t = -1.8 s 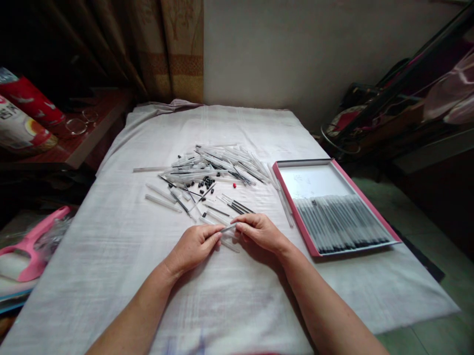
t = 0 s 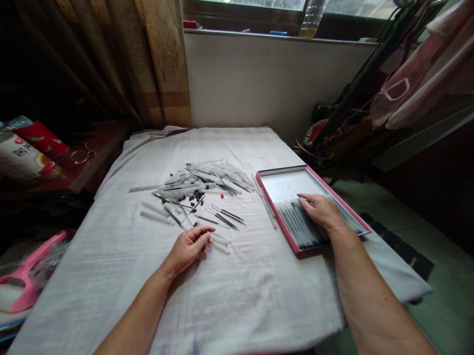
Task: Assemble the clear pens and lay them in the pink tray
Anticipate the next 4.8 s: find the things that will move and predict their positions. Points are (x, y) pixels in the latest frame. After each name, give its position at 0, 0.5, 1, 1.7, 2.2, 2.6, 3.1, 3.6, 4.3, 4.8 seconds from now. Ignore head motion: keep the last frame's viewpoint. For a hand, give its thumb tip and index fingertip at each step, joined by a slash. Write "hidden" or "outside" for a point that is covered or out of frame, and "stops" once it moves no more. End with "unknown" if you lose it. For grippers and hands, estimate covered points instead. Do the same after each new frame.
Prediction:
pile of clear pen parts: (202, 186) (202, 186) (204, 182) (197, 200) (205, 207) (205, 206) (197, 203) stops
clear pen barrel: hidden hidden hidden hidden hidden hidden (203, 229) (182, 224) (196, 228) (196, 233)
black ink refill: hidden hidden hidden hidden hidden hidden hidden (226, 221) (232, 203) (224, 203)
empty clear pen barrel: (144, 188) (144, 188) (144, 188) (144, 188) (167, 195) hidden hidden hidden hidden hidden
left hand: (213, 234)/(214, 231) (176, 197)/(177, 191) (185, 179)/(180, 173) (182, 200)/(184, 189) (162, 198)/(161, 193) (176, 212)/(172, 202) (199, 231)/(202, 226) (186, 225)/(191, 223) (195, 233)/(198, 224) (200, 238)/(204, 229)
right hand: (300, 200)/(298, 195) (258, 195)/(254, 191) (225, 169)/(231, 163) (217, 207)/(213, 194) (258, 207)/(248, 200) (261, 216)/(259, 216) (216, 237)/(209, 234) (224, 226)/(227, 223) (228, 220)/(229, 223) (207, 218)/(209, 219)

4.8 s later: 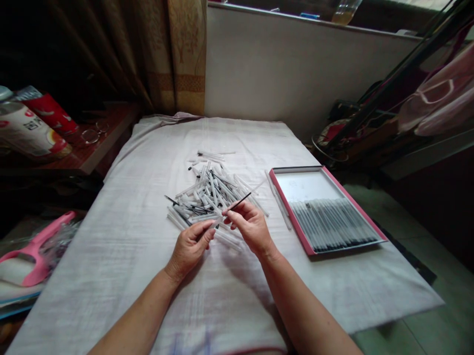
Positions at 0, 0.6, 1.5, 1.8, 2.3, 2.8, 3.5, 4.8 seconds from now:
clear pen barrel: (210, 226) (196, 219) (189, 214) (204, 219) (211, 223) (214, 224) (218, 229) (217, 229)
black ink refill: (244, 198) (208, 208) hidden hidden hidden hidden hidden hidden
small black pen plug: hidden hidden hidden (228, 217) (224, 224) (223, 224) (226, 229) (226, 228)
left hand: (215, 231)/(218, 222) (199, 224)/(205, 220) (191, 220)/(193, 211) (204, 228)/(208, 217) (210, 232)/(214, 222) (210, 233)/(215, 223) stops
right hand: (225, 211)/(226, 213) (208, 216)/(200, 210) (218, 225)/(218, 227) (229, 218)/(225, 216) (227, 227)/(220, 222) (227, 227)/(218, 224) (227, 225)/(228, 238) (226, 231)/(222, 225)

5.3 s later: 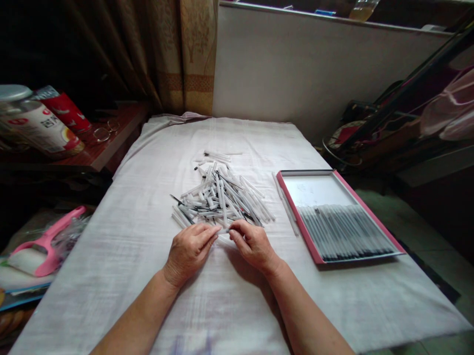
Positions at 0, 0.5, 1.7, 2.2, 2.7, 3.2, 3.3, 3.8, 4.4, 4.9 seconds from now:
clear pen barrel: (222, 231) (219, 227) (197, 207) (215, 206) (217, 218) (216, 219) (217, 219) (220, 223) (224, 227) (225, 230)
clear pen cap: hidden hidden hidden (235, 221) (223, 229) (233, 216) (235, 215) (236, 212) (233, 223) (234, 227)
left hand: (216, 237)/(221, 229) (210, 230)/(214, 220) (198, 216)/(203, 213) (209, 226)/(210, 217) (215, 229)/(216, 222) (215, 230)/(216, 221) (214, 231)/(216, 220) (214, 233)/(219, 222) (216, 237)/(220, 231) (216, 239)/(221, 235)
right hand: (231, 232)/(229, 235) (233, 224)/(230, 232) (211, 200)/(212, 201) (234, 221)/(232, 218) (224, 231)/(221, 229) (232, 216)/(230, 214) (237, 212)/(234, 211) (239, 212)/(235, 208) (235, 226)/(229, 222) (235, 229)/(229, 226)

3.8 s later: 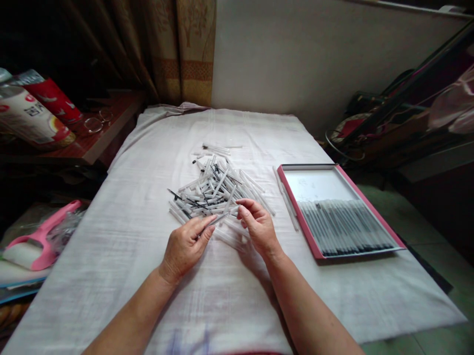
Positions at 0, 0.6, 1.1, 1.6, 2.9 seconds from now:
clear pen barrel: (218, 218) (223, 222) (224, 225) (241, 209) hidden
clear pen cap: (235, 206) (232, 218) (233, 222) (269, 195) hidden
left hand: (213, 228)/(218, 216) (214, 232)/(218, 226) (214, 234)/(219, 230) (220, 231)/(222, 219) (201, 219)/(206, 218)
right hand: (238, 207)/(234, 203) (234, 221)/(228, 217) (233, 224)/(228, 220) (265, 195)/(269, 191) (261, 199)/(256, 198)

